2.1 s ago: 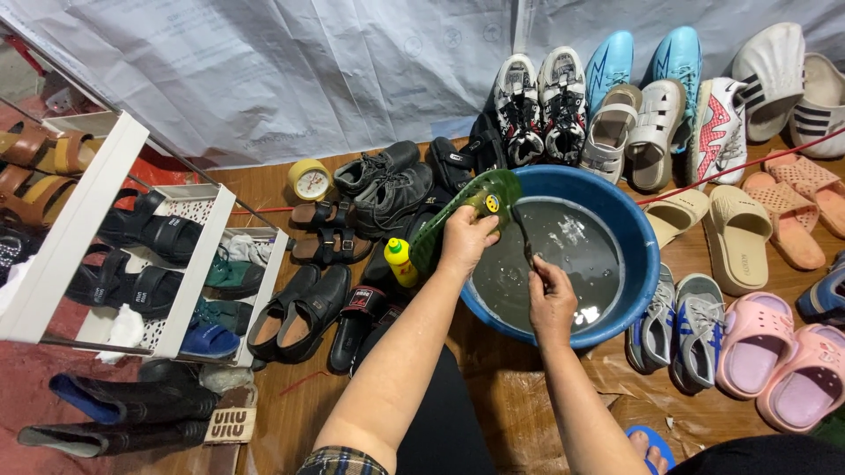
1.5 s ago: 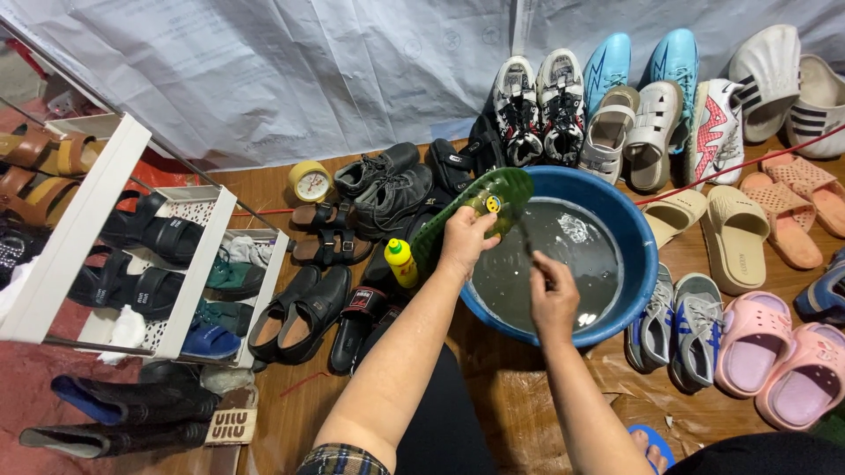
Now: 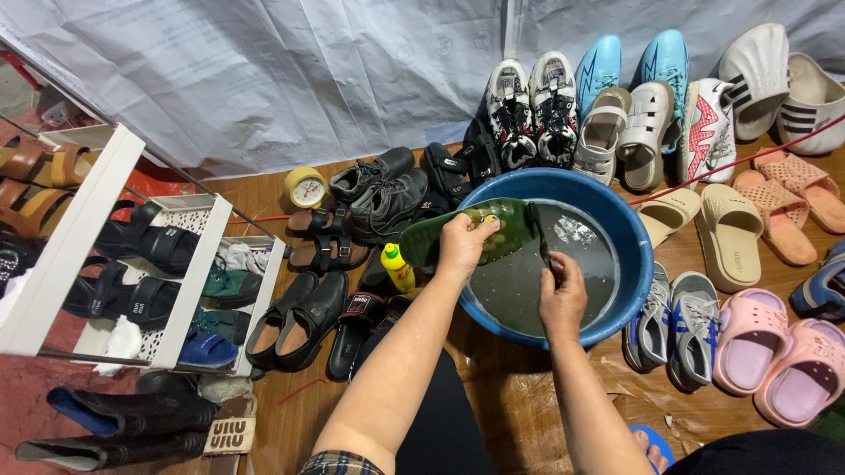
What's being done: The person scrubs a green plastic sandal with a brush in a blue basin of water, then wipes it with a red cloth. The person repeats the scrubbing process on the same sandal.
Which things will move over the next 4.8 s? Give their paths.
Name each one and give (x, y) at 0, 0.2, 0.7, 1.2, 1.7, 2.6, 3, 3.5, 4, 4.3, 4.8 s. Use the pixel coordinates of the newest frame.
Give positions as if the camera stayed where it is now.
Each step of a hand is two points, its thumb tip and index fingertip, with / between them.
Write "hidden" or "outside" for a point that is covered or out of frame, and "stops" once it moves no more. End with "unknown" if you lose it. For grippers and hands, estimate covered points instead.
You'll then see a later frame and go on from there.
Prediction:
green plastic sandal with smiley badge: (473, 231) (472, 226) (470, 226) (470, 212) (471, 215) (478, 216) (484, 210) (494, 214) (514, 208) (535, 225) (539, 229)
dark toothbrush-style scrub brush: (543, 245) (533, 256) (534, 252) (522, 235) (542, 239) (502, 242) (523, 249) (546, 224) (561, 192) (594, 176) (589, 173)
left hand: (497, 224)/(487, 223) (488, 223)/(480, 221) (480, 218)/(471, 217) (502, 236)/(491, 240) (502, 238)/(489, 245) (506, 243)/(497, 251) (506, 247)/(498, 248) (506, 250)/(497, 253) (512, 245)/(501, 249) (524, 257)/(510, 262) (525, 261)/(514, 262)
right hand: (543, 272)/(545, 255) (537, 273)/(538, 256) (538, 275)/(539, 257) (536, 261)/(536, 244) (546, 265)/(547, 246) (516, 269)/(511, 250) (530, 269)/(527, 248) (556, 251)/(555, 235) (600, 201)/(590, 196) (632, 190)/(613, 178) (629, 198)/(600, 185)

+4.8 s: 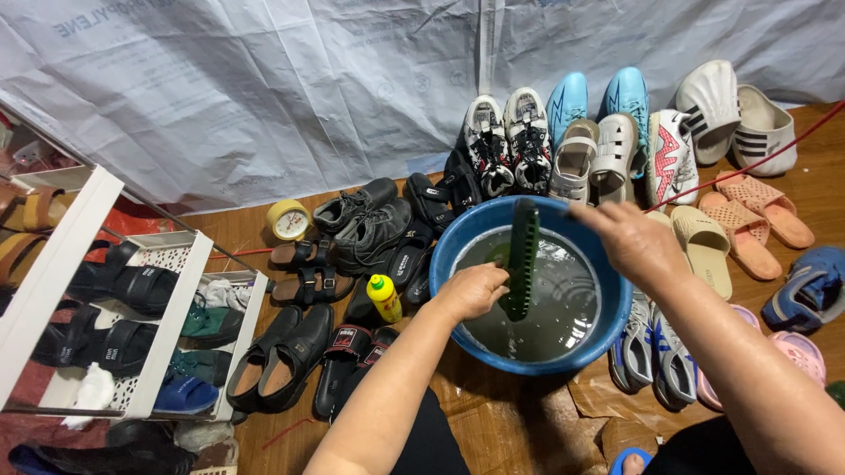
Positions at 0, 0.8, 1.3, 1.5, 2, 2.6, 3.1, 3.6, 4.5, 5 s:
green plastic sandal with smiley badge: (522, 259) (501, 247) (490, 237) (493, 235) (485, 225) (450, 230) (447, 228) (475, 235) (516, 259) (508, 269)
dark toothbrush-style scrub brush: (565, 205) (540, 266) (540, 269) (555, 231) (546, 261) (561, 302) (560, 290) (526, 265) (587, 253) (584, 258)
left hand: (510, 291)/(500, 292) (495, 277)/(483, 279) (485, 271)/(480, 272) (484, 270)/(482, 262) (483, 260)/(478, 265) (465, 253)/(460, 257) (472, 261)/(469, 238) (485, 258)/(485, 256) (466, 282)/(453, 236) (467, 277)/(460, 256)
right hand: (605, 228)/(576, 216) (582, 260)/(553, 257) (581, 262)/(554, 258) (592, 250)/(569, 234) (550, 284)/(549, 253) (579, 312)/(577, 305) (568, 304)/(567, 297) (538, 294)/(532, 269) (559, 266)/(562, 274) (560, 265)/(564, 275)

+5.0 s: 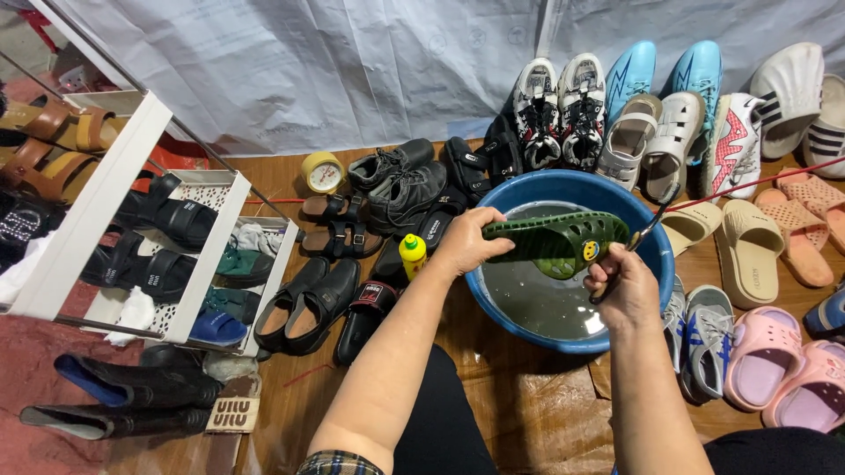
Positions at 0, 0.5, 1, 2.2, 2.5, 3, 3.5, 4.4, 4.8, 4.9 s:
green plastic sandal with smiley badge: (554, 240) (521, 221) (518, 222) (512, 216) (507, 222) (515, 214) (517, 221) (501, 222) stops
dark toothbrush-style scrub brush: (639, 237) (518, 237) (550, 228) (574, 241) (604, 234) (529, 245) (497, 265) (584, 276) (581, 272) (578, 270)
left hand: (510, 244)/(505, 222) (495, 227)/(490, 210) (494, 227)/(486, 213) (471, 215)/(463, 210) (468, 219)/(462, 219) (476, 203)/(474, 210) (480, 207)/(478, 217) (467, 206)/(466, 220) stops
right hand: (610, 242)/(613, 253) (540, 274)/(533, 238) (571, 266)/(565, 237) (581, 265)/(578, 238) (606, 267)/(607, 237) (536, 287)/(529, 252) (507, 299)/(504, 262) (592, 297)/(588, 282) (589, 299)/(584, 285) (583, 291)/(577, 268)

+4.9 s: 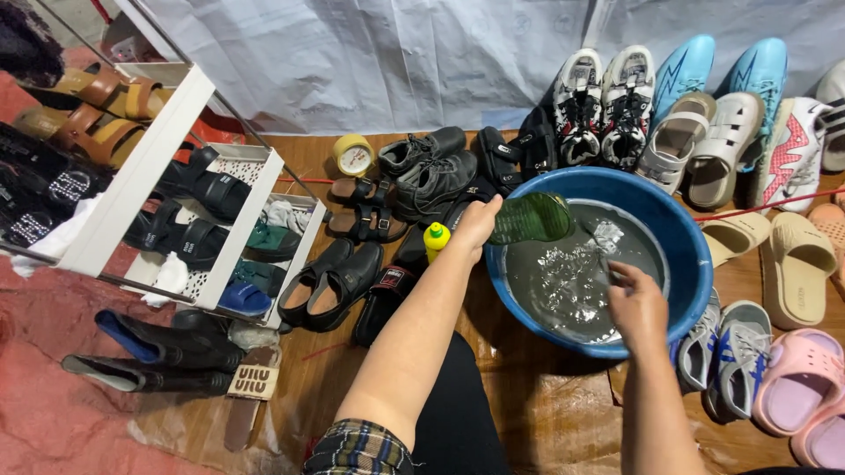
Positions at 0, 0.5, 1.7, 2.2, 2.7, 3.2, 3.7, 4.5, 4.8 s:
green plastic sandal with smiley badge: (527, 219) (538, 219) (558, 236) (560, 228) (555, 219) (546, 213) (559, 215) (534, 215) (527, 217)
dark toothbrush-style scrub brush: (607, 270) (542, 259) (541, 268) (539, 272) (531, 271) (522, 276) (535, 272) (648, 252) (605, 291)
left hand: (500, 195)/(495, 209) (510, 195)/(504, 210) (542, 228)/(527, 235) (546, 226)/(532, 230) (537, 218)/(525, 224) (527, 211)/(516, 219) (540, 219)/(527, 215) (498, 190)/(496, 207) (491, 191)/(489, 207)
right hand: (611, 293)/(606, 269) (548, 302)/(543, 269) (538, 275)/(552, 260) (534, 278)/(548, 264) (509, 283)/(528, 264) (519, 288)/(533, 271) (525, 278)/(544, 267) (636, 285)/(647, 266) (611, 306)/(612, 295)

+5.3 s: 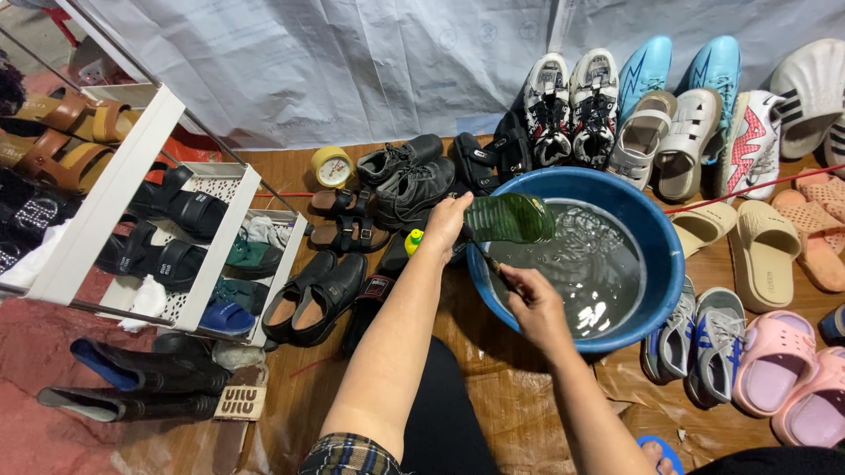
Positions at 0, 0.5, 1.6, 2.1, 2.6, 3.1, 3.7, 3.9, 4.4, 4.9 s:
green plastic sandal with smiley badge: (504, 219) (511, 221) (504, 223) (509, 216) (521, 239) (539, 242) (505, 220) (498, 213) (508, 230) (510, 235)
dark toothbrush-style scrub brush: (492, 264) (522, 258) (516, 262) (487, 271) (517, 265) (542, 271) (536, 242) (597, 240) (566, 258) (571, 250)
left hand: (474, 196)/(471, 209) (481, 197)/(476, 207) (472, 190)/(470, 215) (472, 186)/(472, 212) (519, 231)/(499, 227) (529, 253)/(517, 242) (492, 209)/(477, 211) (470, 200)/(461, 206) (479, 205)/(470, 211) (481, 209)/(473, 215)
right hand: (512, 295)/(506, 265) (519, 288)/(523, 260) (508, 292)/(513, 265) (486, 293)/(493, 269) (512, 275)/(520, 264) (543, 262)/(544, 263) (540, 264)/(543, 249) (595, 270)/(598, 252) (578, 269)/(570, 252) (582, 266)/(577, 249)

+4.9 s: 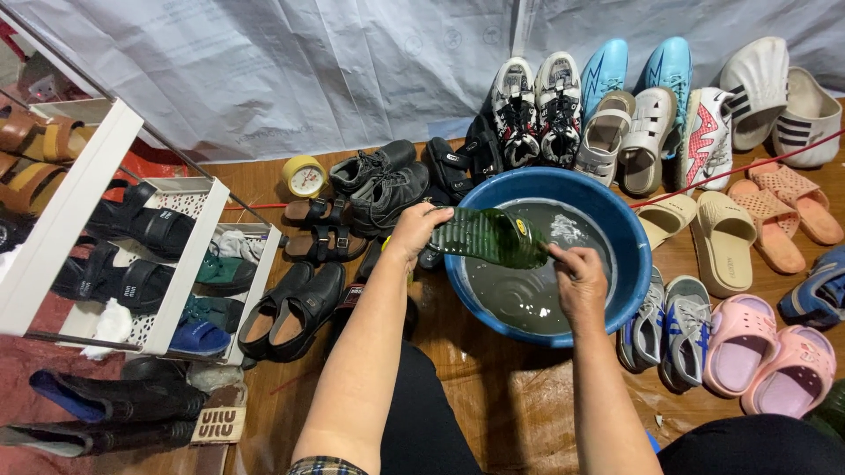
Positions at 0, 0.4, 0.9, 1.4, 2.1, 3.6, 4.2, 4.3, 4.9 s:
green plastic sandal with smiley badge: (486, 236) (482, 231) (469, 221) (472, 225) (468, 218) (499, 237) (496, 230) (513, 242) (532, 247)
dark toothbrush-style scrub brush: (545, 248) (540, 255) (551, 246) (572, 256) (522, 270) (490, 271) (513, 258) (528, 266) (530, 274)
left hand: (456, 212)/(448, 219) (451, 209)/(444, 214) (432, 202)/(426, 208) (436, 203)/(430, 212) (434, 191)/(433, 210) (486, 221)/(471, 224) (494, 232)/(481, 222) (506, 239)/(493, 235) (521, 248)/(507, 241)
right hand: (557, 263)/(551, 246) (554, 268)/(548, 250) (569, 272)/(564, 255) (586, 280)/(580, 267) (526, 283)/(517, 260) (486, 275)/(493, 266) (514, 251)/(513, 251) (527, 252)/(521, 253) (524, 264)/(524, 261)

